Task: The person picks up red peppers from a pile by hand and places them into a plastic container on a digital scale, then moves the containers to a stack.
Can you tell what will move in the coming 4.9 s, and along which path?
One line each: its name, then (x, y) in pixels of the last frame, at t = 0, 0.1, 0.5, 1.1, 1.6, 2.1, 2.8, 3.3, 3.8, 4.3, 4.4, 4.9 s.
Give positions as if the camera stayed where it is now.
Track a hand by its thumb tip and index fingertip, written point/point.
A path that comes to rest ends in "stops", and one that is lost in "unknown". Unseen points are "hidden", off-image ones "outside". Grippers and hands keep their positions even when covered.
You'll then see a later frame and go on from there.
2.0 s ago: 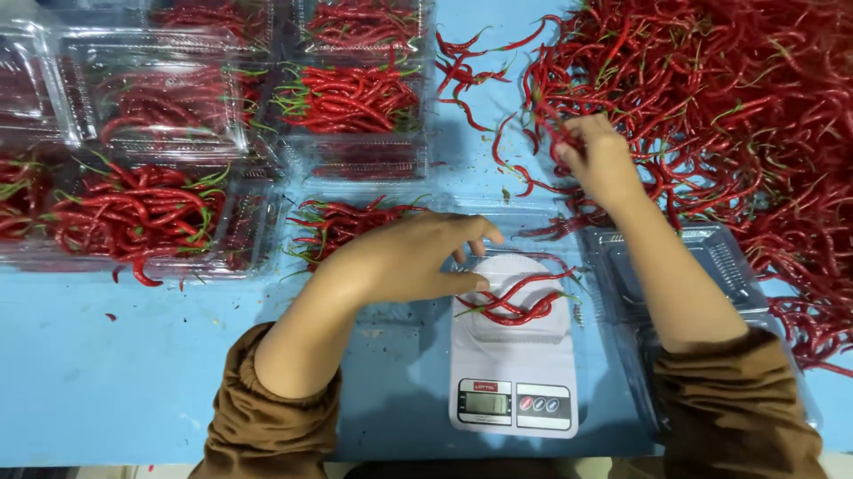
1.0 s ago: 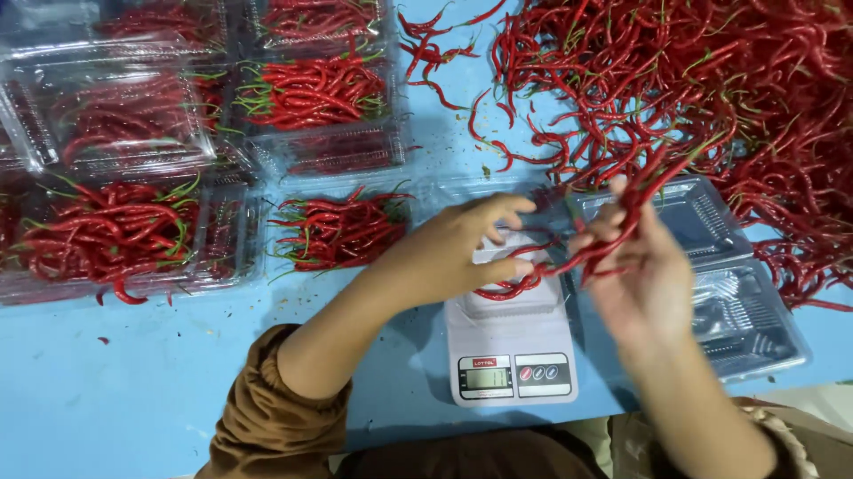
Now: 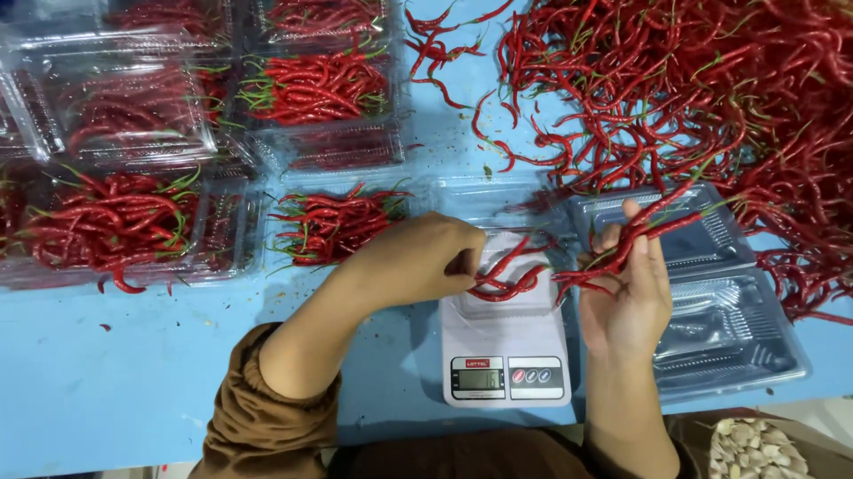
small bunch of red chili peppers: (629, 237) (634, 239) (630, 239) (611, 245) (584, 259) (629, 258) (607, 261) (585, 261) (614, 266) (654, 266) (659, 266) (623, 270)
left hand: (469, 283)/(467, 278) (466, 285)/(467, 280) (476, 280)/(477, 285) (522, 288)/(530, 239) (545, 296)/(558, 242) (521, 279)/(526, 262) (533, 284)/(536, 247) (518, 288)/(523, 270) (493, 286)/(502, 268) (448, 261)/(465, 255) (454, 266)/(463, 262) (488, 258)/(492, 254)
right hand: (644, 239)/(631, 205) (649, 241)/(640, 206) (645, 239)/(635, 206) (612, 250)/(617, 217) (563, 267)/(571, 234) (635, 260)/(655, 230) (593, 264)/(606, 231) (579, 263)/(580, 241) (650, 250)/(636, 252) (706, 266)/(691, 259) (719, 272)/(700, 262) (663, 253)/(633, 254)

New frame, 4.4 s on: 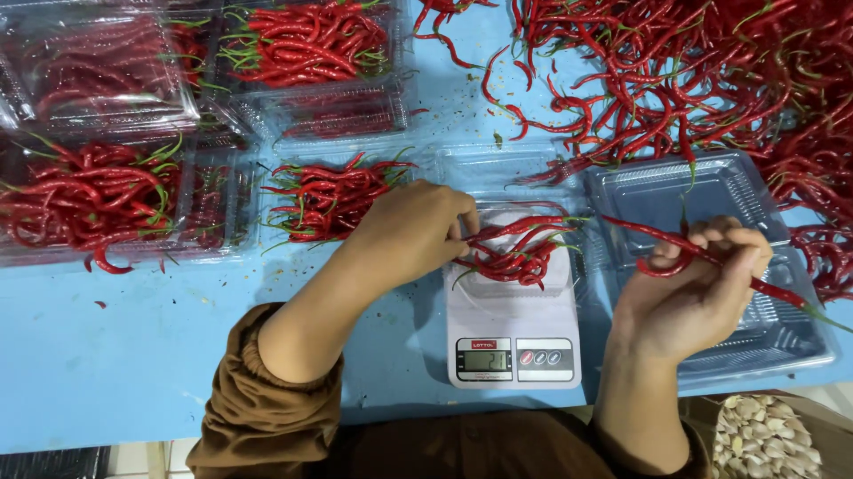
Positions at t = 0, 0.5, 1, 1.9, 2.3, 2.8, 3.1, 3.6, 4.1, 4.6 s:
small bunch of red chili peppers: (686, 249) (648, 254) (587, 257) (594, 249) (565, 250) (570, 253) (527, 259) stops
left hand: (458, 245)/(468, 241) (495, 237)/(500, 232) (533, 276)/(539, 240) (520, 286)/(519, 266) (552, 304)/(550, 263) (541, 294)/(543, 245) (495, 285)/(504, 283) (483, 269)/(484, 279) (479, 271)/(491, 242) (488, 272)/(493, 241)
right hand: (753, 256)/(732, 244) (692, 234)/(658, 236) (603, 249)/(578, 239) (588, 276)/(603, 235) (558, 264)/(594, 223) (568, 272)/(594, 246) (570, 251)/(569, 238) (562, 248)/(565, 234) (544, 252)/(553, 237) (524, 305)/(511, 289)

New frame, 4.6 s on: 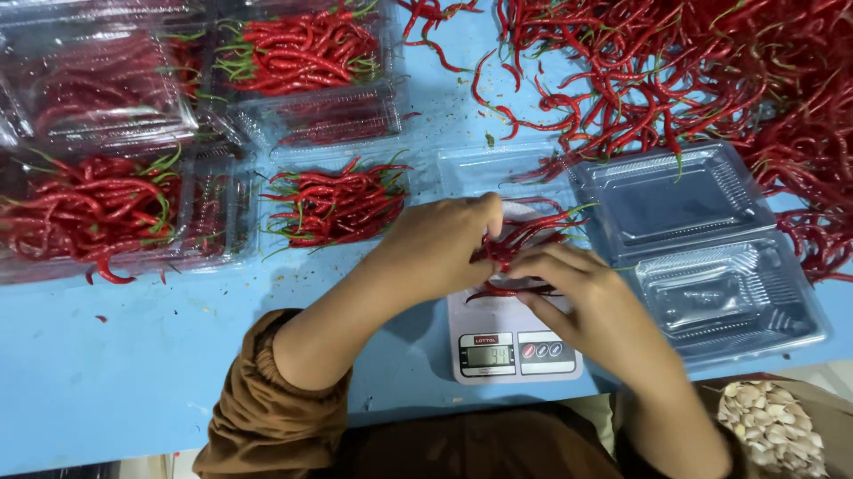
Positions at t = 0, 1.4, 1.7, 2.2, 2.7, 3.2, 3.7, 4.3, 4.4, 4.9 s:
handful of red chili peppers: hidden hidden hidden hidden hidden (521, 73) (510, 91) (520, 62) (523, 52) (518, 52)
left hand: (486, 267)/(489, 236) (495, 195)/(502, 175) (497, 194)/(503, 173) (498, 193)/(503, 170) (506, 194)/(507, 179) (497, 194)/(502, 172) stops
right hand: (523, 296)/(510, 281) (579, 62)/outside (579, 65)/(592, 23) (528, 90)/(511, 59) (569, 42)/(544, 13) (514, 116)/(528, 39) (533, 108)/(511, 80) (530, 91)/(533, 68) (532, 80)/(542, 61) (517, 78)/(523, 61)

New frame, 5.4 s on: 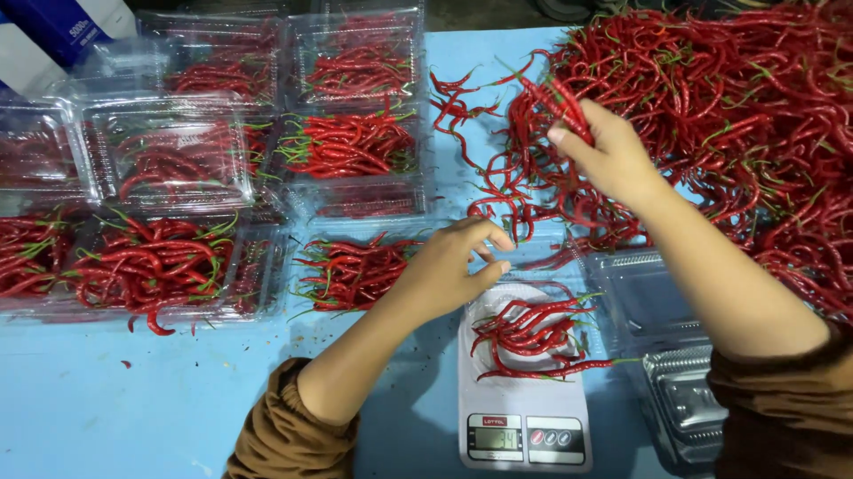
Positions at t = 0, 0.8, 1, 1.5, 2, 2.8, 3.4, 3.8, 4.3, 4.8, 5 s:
handful of red chili peppers: (570, 117) (597, 241) (610, 245) (676, 231) (579, 284) (549, 299) (547, 301) (551, 298) (549, 302) (608, 291) (603, 279)
left hand: (502, 268)/(507, 249) (556, 327)/(551, 300) (541, 309)/(545, 299) (524, 329)/(516, 319) (508, 294)/(501, 289) (484, 316)/(477, 281) (519, 317)/(535, 283) (521, 308)/(528, 286) (518, 302)/(526, 295) (485, 310)/(501, 314) (484, 310)/(504, 306)
right hand: (556, 134)/(560, 135) (570, 269)/(562, 266) (594, 264)/(581, 261) (658, 246)/(642, 236) (570, 316)/(568, 306) (565, 314)/(529, 285) (555, 317)/(542, 308) (564, 317)/(541, 304) (554, 321)/(534, 292) (621, 320)/(595, 305) (602, 309)/(576, 299)

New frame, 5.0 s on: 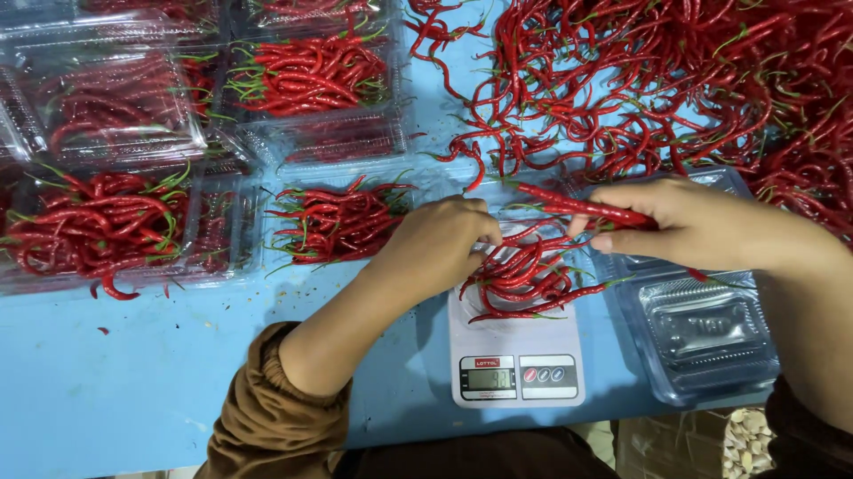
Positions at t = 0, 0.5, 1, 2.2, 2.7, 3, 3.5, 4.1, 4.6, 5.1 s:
handful of red chili peppers: (600, 213) (592, 216) (570, 217) (626, 205) (617, 212) (618, 213) (604, 229) (556, 242) (585, 231) (602, 222)
left hand: (472, 254)/(494, 249) (478, 247)/(514, 237) (492, 241)/(519, 225) (495, 273)/(491, 263) (491, 248)/(481, 252) (489, 250)/(463, 265) (485, 258)/(490, 260) (519, 273)/(527, 250) (488, 261)/(481, 253) (495, 261)/(485, 250)
right hand: (598, 246)/(570, 237) (586, 249)/(562, 244) (566, 250)/(551, 247) (629, 236)/(629, 240) (623, 238)/(617, 247) (618, 239)/(618, 248) (603, 255)/(596, 260) (563, 261)/(557, 269) (602, 250)/(626, 267) (624, 237)/(599, 235)

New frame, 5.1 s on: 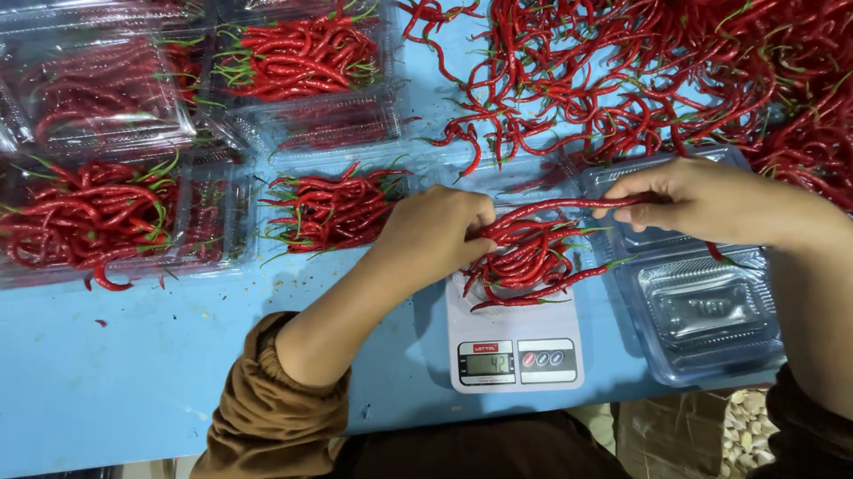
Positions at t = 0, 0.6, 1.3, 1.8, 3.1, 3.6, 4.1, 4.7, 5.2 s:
handful of red chili peppers: (600, 204) (599, 206) (586, 215) (593, 210) (602, 239) (562, 220) (604, 200) (548, 232) (536, 244)
left hand: (491, 246)/(481, 235) (493, 247)/(484, 241) (493, 242)/(489, 227) (489, 252)/(502, 223) (513, 236)/(518, 220) (507, 254)/(516, 208) (517, 255)/(515, 265) (531, 293)/(511, 283) (509, 283)/(489, 256)
right hand: (622, 219)/(597, 218) (613, 222)/(604, 229) (610, 219)/(619, 242) (626, 212)/(616, 217) (570, 210)/(552, 223) (562, 187)/(527, 205) (610, 166)/(572, 179) (579, 231)/(516, 211) (571, 239)/(520, 224)

